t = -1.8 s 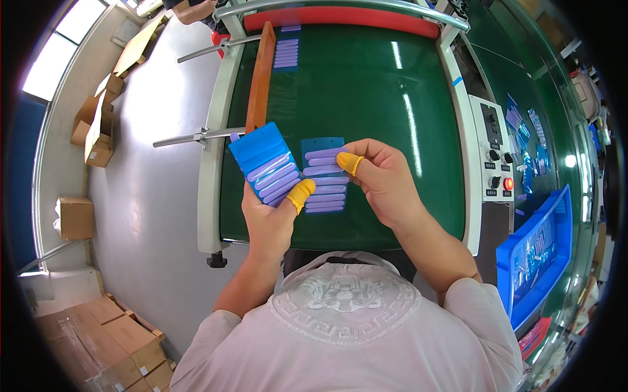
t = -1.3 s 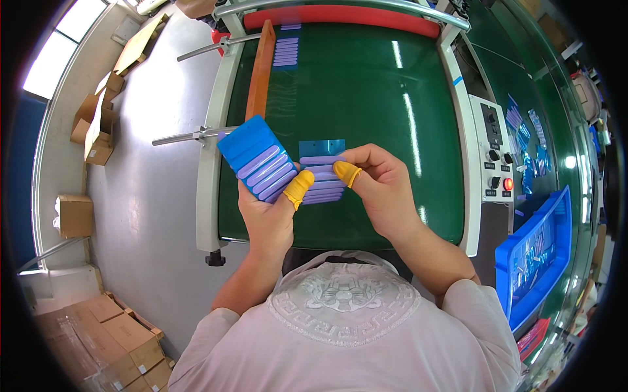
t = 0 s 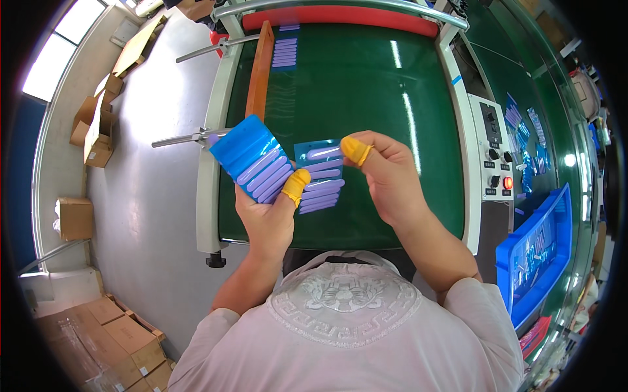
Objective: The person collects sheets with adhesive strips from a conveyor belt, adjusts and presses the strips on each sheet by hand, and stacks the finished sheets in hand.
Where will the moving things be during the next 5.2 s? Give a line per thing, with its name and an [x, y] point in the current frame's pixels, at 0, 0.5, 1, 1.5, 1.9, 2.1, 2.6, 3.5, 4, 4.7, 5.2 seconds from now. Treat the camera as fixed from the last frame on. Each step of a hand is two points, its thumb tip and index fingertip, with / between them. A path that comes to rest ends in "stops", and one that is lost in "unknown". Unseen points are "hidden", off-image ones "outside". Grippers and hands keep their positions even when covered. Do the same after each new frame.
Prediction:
blue sheet with purple strips: [319, 176] [318, 173] [314, 173] [321, 164] [319, 160] [319, 159] [319, 161] [326, 164] [324, 165] [318, 163] [318, 163]
purple adhesive strip: [326, 152] [316, 154] [346, 132] [307, 201] [303, 202] [305, 202] [310, 208] [321, 146] [317, 149] [312, 146] [314, 144]
right hand: [352, 144]/[344, 145] [335, 148]/[336, 150] [370, 127]/[365, 132] [330, 200]/[330, 190] [335, 196]/[326, 172] [332, 192]/[326, 165] [332, 196]/[329, 182] [349, 136]/[349, 138] [343, 138]/[347, 138] [336, 138]/[342, 122] [342, 145]/[333, 154]

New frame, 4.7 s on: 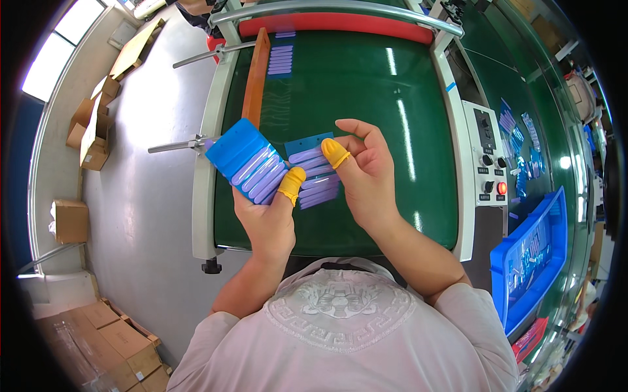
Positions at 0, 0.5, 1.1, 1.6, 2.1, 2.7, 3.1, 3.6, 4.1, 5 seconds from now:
stack of blue sheets with purple strips: [247, 162] [248, 159] [250, 158] [250, 158] [252, 158] [174, 183] [172, 207] [172, 203] [172, 203] [183, 204]
blue sheet with purple strips: [313, 171] [310, 172] [313, 180] [309, 172] [308, 175] [284, 126] [268, 101] [270, 100] [263, 100] [253, 68]
left hand: [295, 171]/[263, 158] [293, 172]/[263, 155] [296, 170]/[265, 153] [295, 168]/[266, 152] [292, 171]/[267, 154] [206, 181]/[193, 174] [192, 203]/[184, 202] [192, 201]/[184, 200] [191, 200]/[186, 199] [211, 209]/[203, 202]
right hand: [331, 147]/[337, 130] [336, 154]/[328, 162] [332, 163]/[328, 165] [330, 168]/[327, 176] [333, 170]/[327, 177] [302, 107]/[299, 120] [283, 87]/[281, 97] [292, 92]/[299, 92] [286, 115]/[279, 101] [283, 138]/[276, 118]

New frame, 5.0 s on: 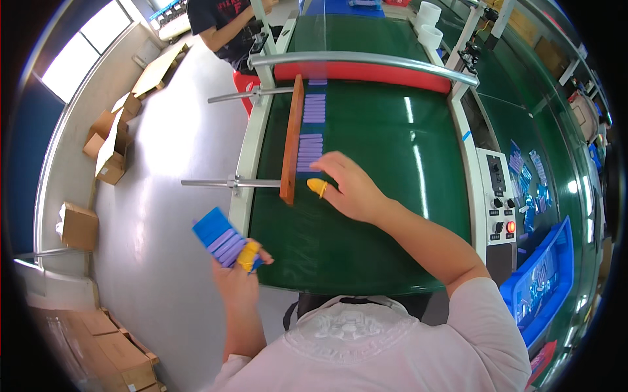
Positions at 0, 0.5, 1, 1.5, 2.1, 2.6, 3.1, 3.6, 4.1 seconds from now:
stack of blue sheets with purple strips: [222, 238] [306, 235] [284, 233] [273, 232] [271, 233] [286, 225] [287, 227] [275, 234] [273, 234]
blue sheet with purple strips: hidden [314, 232] [329, 208] [313, 184] [310, 172] stops
purple adhesive strip: hidden hidden [297, 233] [290, 233] [291, 234] [308, 231] [304, 234] [323, 169] [342, 107]
left hand: [250, 245]/[241, 238] [301, 237]/[314, 225] [292, 239]/[291, 227] [281, 239]/[280, 227] [281, 238]/[278, 228] [300, 231]/[293, 221] [282, 226]/[292, 220] [275, 237]/[279, 227] [248, 234]/[281, 227]
right hand: [321, 185]/[315, 166] [324, 231]/[326, 228] [331, 189]/[333, 193] [317, 170]/[323, 168] [327, 161]/[332, 156] [331, 226]/[325, 224] [329, 226]/[324, 226] [344, 173]/[339, 173] [331, 160]/[342, 123]

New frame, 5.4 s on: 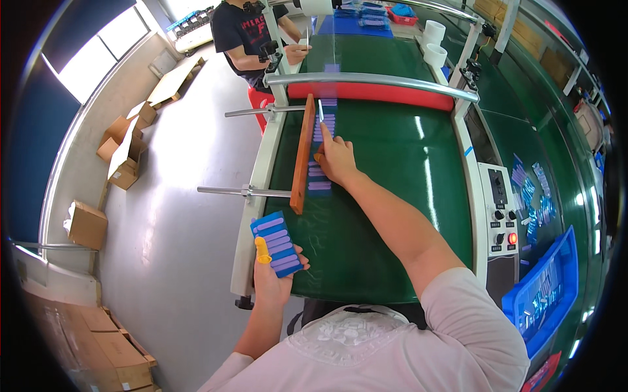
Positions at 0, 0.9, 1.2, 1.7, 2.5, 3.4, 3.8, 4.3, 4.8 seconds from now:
stack of blue sheets with purple strips: [277, 244] [278, 247] [284, 241] [295, 247] [309, 245] [301, 233] [311, 229] [294, 232] [269, 240]
blue sheet with purple strips: [318, 173] [332, 194] [352, 229] [356, 236] stops
purple adhesive strip: [321, 111] [320, 164] [340, 205] [372, 227] [349, 262] [344, 234] [353, 232] [337, 231] [312, 236]
purple adhesive strip: hidden hidden hidden hidden [368, 276] [356, 244] stops
left hand: [259, 243]/[284, 240] [260, 247]/[286, 244] [267, 241]/[292, 239] [299, 255]/[302, 246] [332, 263]/[319, 246] [327, 247]/[313, 233] [337, 243]/[325, 231] [319, 245]/[304, 231] [294, 251]/[280, 240]
right hand: [320, 157]/[324, 125] [337, 212]/[329, 177] [361, 253]/[351, 219] [393, 235]/[390, 227] [380, 263]/[378, 263] [371, 242]/[374, 242] [372, 243]/[375, 241] [373, 242]/[380, 235] [372, 217]/[365, 209]

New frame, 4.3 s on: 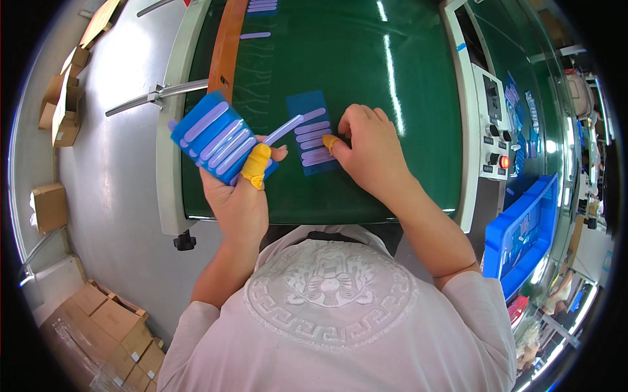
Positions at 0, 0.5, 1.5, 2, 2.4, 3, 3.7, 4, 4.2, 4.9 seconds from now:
stack of blue sheets with purple strips: [217, 139] [185, 159] [181, 168] [183, 164] [181, 169] [181, 165] [174, 172] [173, 173] [175, 173] [204, 166]
purple adhesive strip: [284, 129] [245, 142] [238, 148] [242, 144] [237, 148] [236, 144] [228, 149] [226, 150] [229, 151] [268, 153]
left hand: [256, 153]/[233, 136] [222, 169]/[201, 155] [215, 175]/[202, 163] [219, 171]/[208, 158] [215, 175]/[202, 163] [214, 170]/[204, 159] [208, 177]/[194, 167] [207, 175]/[193, 168] [208, 177]/[195, 167] [242, 176]/[224, 163]
right hand: [336, 142]/[346, 133] [335, 107]/[325, 97] [313, 98]/[297, 96] [310, 97]/[295, 96] [314, 98]/[299, 95] [339, 98]/[326, 92] [308, 97]/[288, 96] [308, 96]/[291, 96] [308, 96]/[292, 97] [341, 181]/[341, 170]

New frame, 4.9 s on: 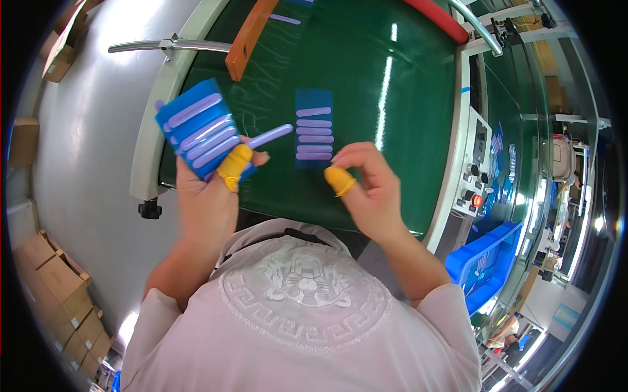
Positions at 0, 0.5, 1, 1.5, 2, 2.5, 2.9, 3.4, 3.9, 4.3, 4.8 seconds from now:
stack of blue sheets with purple strips: [201, 130] [238, 120] [233, 116] [219, 115] [150, 126] [123, 135] [129, 134] [133, 130] [141, 128] stops
blue sheet with purple strips: [314, 128] [314, 128] [314, 128] [313, 123] [316, 127] [299, 83] [273, 62] [268, 73] stops
purple adhesive strip: [271, 135] [301, 131] [298, 129] [287, 124] [215, 116] [176, 113] [182, 114] [188, 112] [199, 112] stops
left hand: [238, 151]/[222, 133] [266, 145]/[259, 125] [260, 143]/[255, 123] [252, 139]/[240, 120] [183, 143]/[177, 128] [151, 140]/[146, 128] [158, 142]/[153, 131] [163, 138]/[154, 128] [175, 135]/[165, 126] stops
right hand: [331, 181]/[334, 171] [375, 162]/[370, 142] [346, 151]/[343, 135] [339, 127]/[334, 120] [335, 109]/[336, 100] [324, 66]/[323, 54] [300, 47]/[304, 36] [298, 50]/[288, 42] [294, 58]/[287, 51] [286, 61]/[286, 53] [285, 57]/[285, 50]

